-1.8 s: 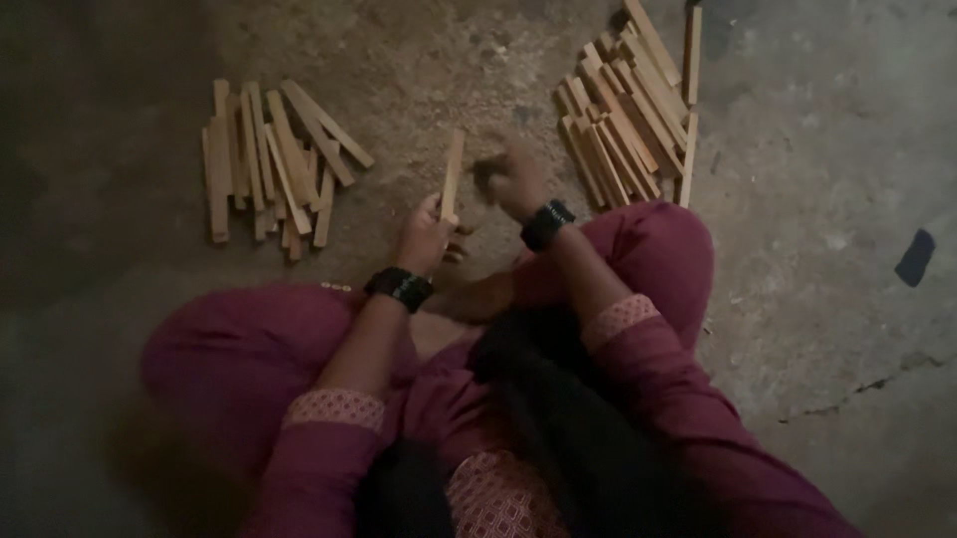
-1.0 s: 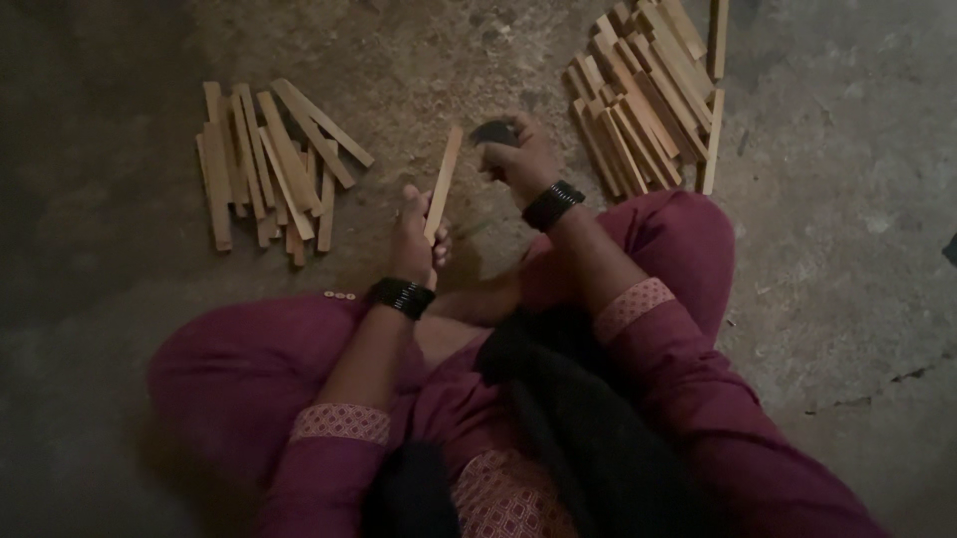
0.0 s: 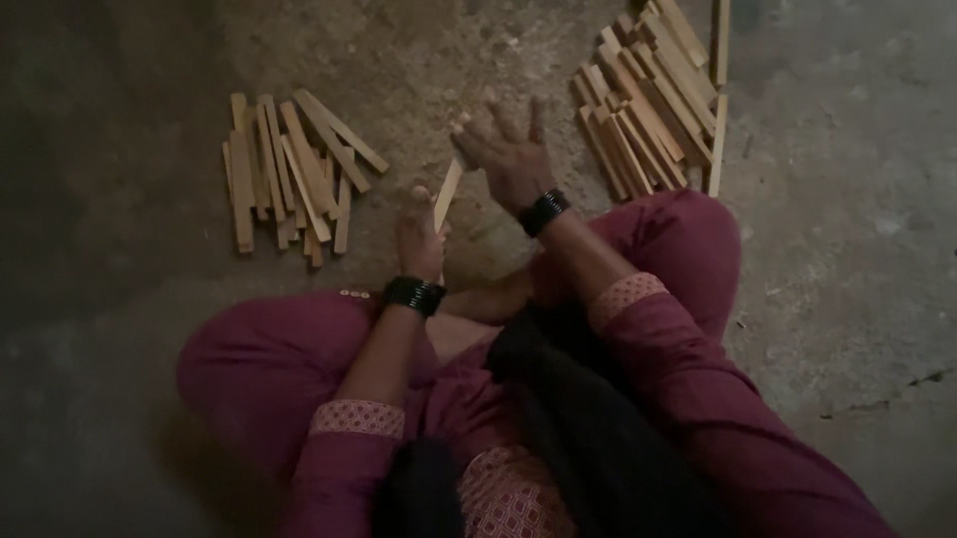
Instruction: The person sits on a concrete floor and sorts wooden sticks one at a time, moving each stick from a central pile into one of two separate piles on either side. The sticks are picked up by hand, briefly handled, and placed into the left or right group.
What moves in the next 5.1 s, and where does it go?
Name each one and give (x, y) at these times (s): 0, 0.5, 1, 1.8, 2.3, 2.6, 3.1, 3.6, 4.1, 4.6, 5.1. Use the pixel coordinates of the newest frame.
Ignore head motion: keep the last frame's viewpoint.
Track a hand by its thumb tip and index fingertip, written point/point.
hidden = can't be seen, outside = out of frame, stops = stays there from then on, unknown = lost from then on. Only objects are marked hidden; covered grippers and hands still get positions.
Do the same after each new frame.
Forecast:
small dark sandpaper piece: (465, 151) (445, 204) (457, 170) (452, 161) (462, 152) (462, 159) (461, 152) (461, 161) (436, 197) (463, 143) (443, 193)
left hand: (419, 200)/(441, 200) (420, 185)/(430, 221) (448, 200)/(436, 182) (412, 191)/(432, 218) (457, 205)/(455, 190) (458, 208)/(456, 190) (454, 206)/(449, 183) (446, 197)/(460, 203) (412, 188)/(438, 193) (420, 190)/(431, 195) (424, 197)/(450, 203)
right hand: (476, 168)/(450, 156) (469, 185)/(435, 167) (473, 192)/(444, 162) (471, 165)/(437, 153) (479, 154)/(454, 134) (469, 160)/(455, 153) (474, 150)/(450, 135) (475, 164)/(455, 160) (441, 188)/(429, 191) (474, 159)/(450, 138) (467, 191)/(440, 179)

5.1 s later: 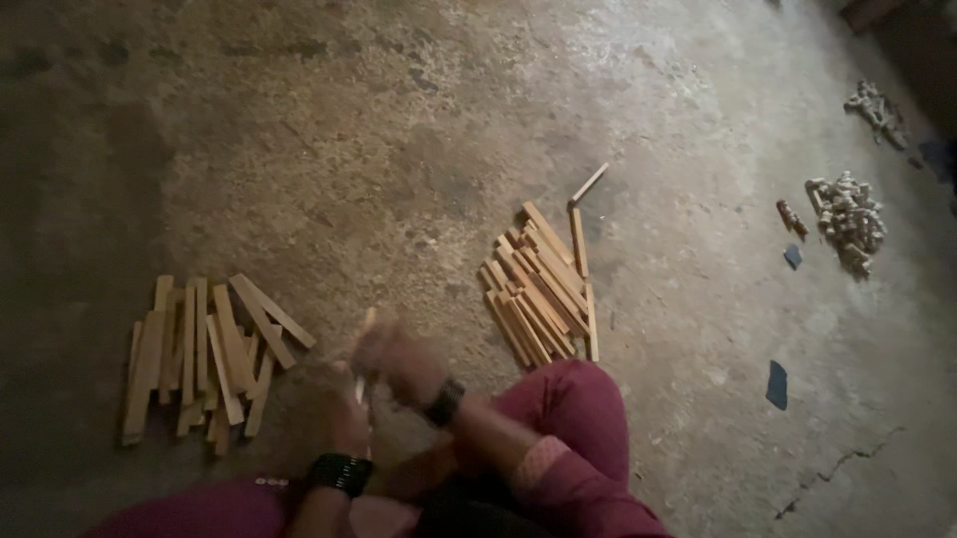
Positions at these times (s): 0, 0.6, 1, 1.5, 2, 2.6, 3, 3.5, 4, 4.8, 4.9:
flat wooden stick: (360, 384) (380, 367) (373, 357) (373, 365) (377, 365) (357, 377) (365, 355) (398, 344) (391, 359) (377, 346) (385, 360)
small dark sandpaper piece: (363, 363) (394, 319) (384, 319) (384, 324) (371, 341) (356, 364) (374, 358) (383, 360) (394, 362) (385, 363) (393, 337)
left hand: (343, 368)/(367, 372) (360, 359)/(370, 370) (373, 360)/(374, 352) (378, 373)/(380, 355) (377, 368)/(383, 351) (342, 371)/(360, 364) (344, 360)/(359, 353) (397, 365)/(398, 350) (391, 374)/(384, 367) (369, 363)/(375, 359) (371, 363)/(381, 364)
right hand: (387, 360)/(361, 350) (400, 323)/(386, 318) (403, 324)/(376, 312) (403, 335)/(373, 322) (407, 333)/(379, 315) (383, 337)/(356, 333) (404, 329)/(374, 318) (453, 302)/(439, 291) (407, 374)/(390, 350) (402, 357)/(377, 342) (405, 350)/(381, 336)

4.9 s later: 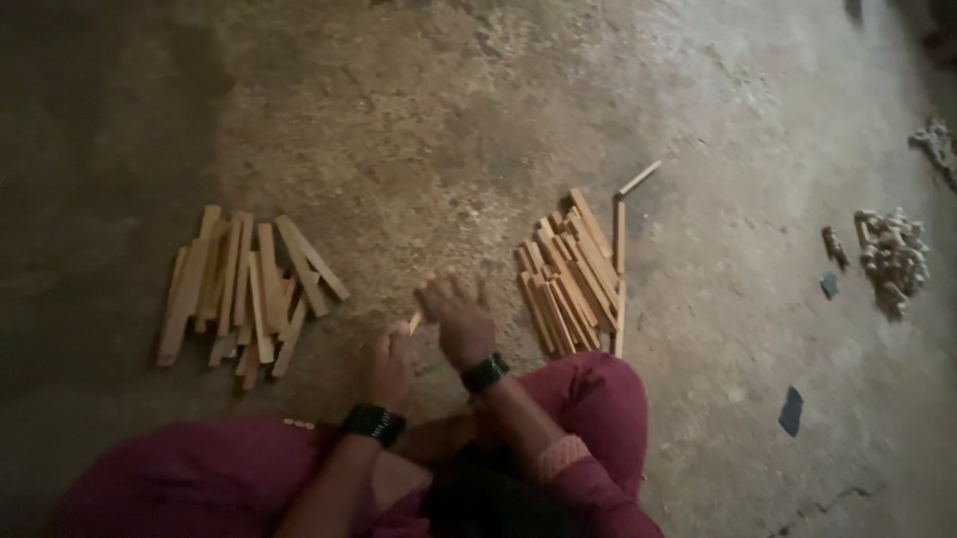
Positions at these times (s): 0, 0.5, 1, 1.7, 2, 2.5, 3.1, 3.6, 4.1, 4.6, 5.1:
flat wooden stick: (413, 324) (397, 308) (399, 326) (395, 308) (399, 324) (400, 329) (408, 323) (416, 324) (398, 331) (405, 325) (65, 267)
small dark sandpaper piece: (425, 303) (399, 337) (411, 316) (395, 326) (401, 320) (410, 310) (430, 287) (443, 280) (416, 307) (421, 306) (454, 275)
left hand: (400, 325)/(407, 328) (398, 316)/(407, 328) (398, 321)/(396, 338) (386, 319)/(402, 327) (390, 319)/(405, 337) (393, 314)/(401, 324) (392, 318)/(378, 320) (416, 327)/(410, 317) (400, 332)/(394, 318) (405, 319)/(400, 327) (131, 272)/(30, 284)
right hand: (435, 318)/(414, 300) (422, 328)/(403, 311) (418, 316)/(409, 304) (410, 327)/(394, 309) (423, 316)/(405, 299) (425, 312)/(405, 295) (423, 305)/(416, 294) (447, 294)/(442, 266) (430, 303)/(419, 286) (432, 308)/(418, 288) (460, 283)/(450, 262)

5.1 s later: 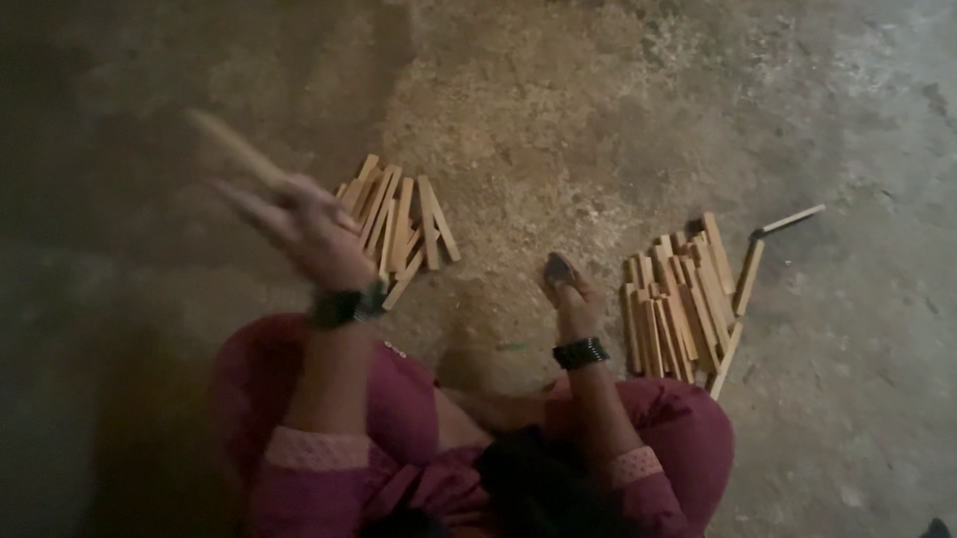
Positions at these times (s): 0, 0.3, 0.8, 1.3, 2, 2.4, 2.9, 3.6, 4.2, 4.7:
flat wooden stick: (269, 173) (482, 272) (514, 269) (506, 304) (515, 296) (510, 303) (502, 273) (491, 271) (498, 297) (500, 295)
small dark sandpaper piece: (558, 269) (559, 267) (559, 273) (528, 272) (554, 264) (547, 263) (497, 284) (572, 256) (536, 260) (530, 269)
left hand: (309, 188)/(245, 181) (484, 276)/(478, 247) (513, 282)/(515, 258) (506, 272)/(513, 309) (500, 288)/(503, 295) (496, 279)/(504, 294) (472, 266)/(495, 295) (506, 277)/(496, 293) (488, 275)/(497, 293) (487, 269)/(502, 285)
right hand: (561, 279)/(557, 255) (560, 279)/(559, 255) (563, 282)/(560, 252) (530, 284)/(527, 267) (545, 276)/(536, 289) (536, 281)/(527, 268) (509, 294)/(502, 303) (574, 266)/(570, 250) (531, 280)/(524, 265) (526, 294)/(514, 281)

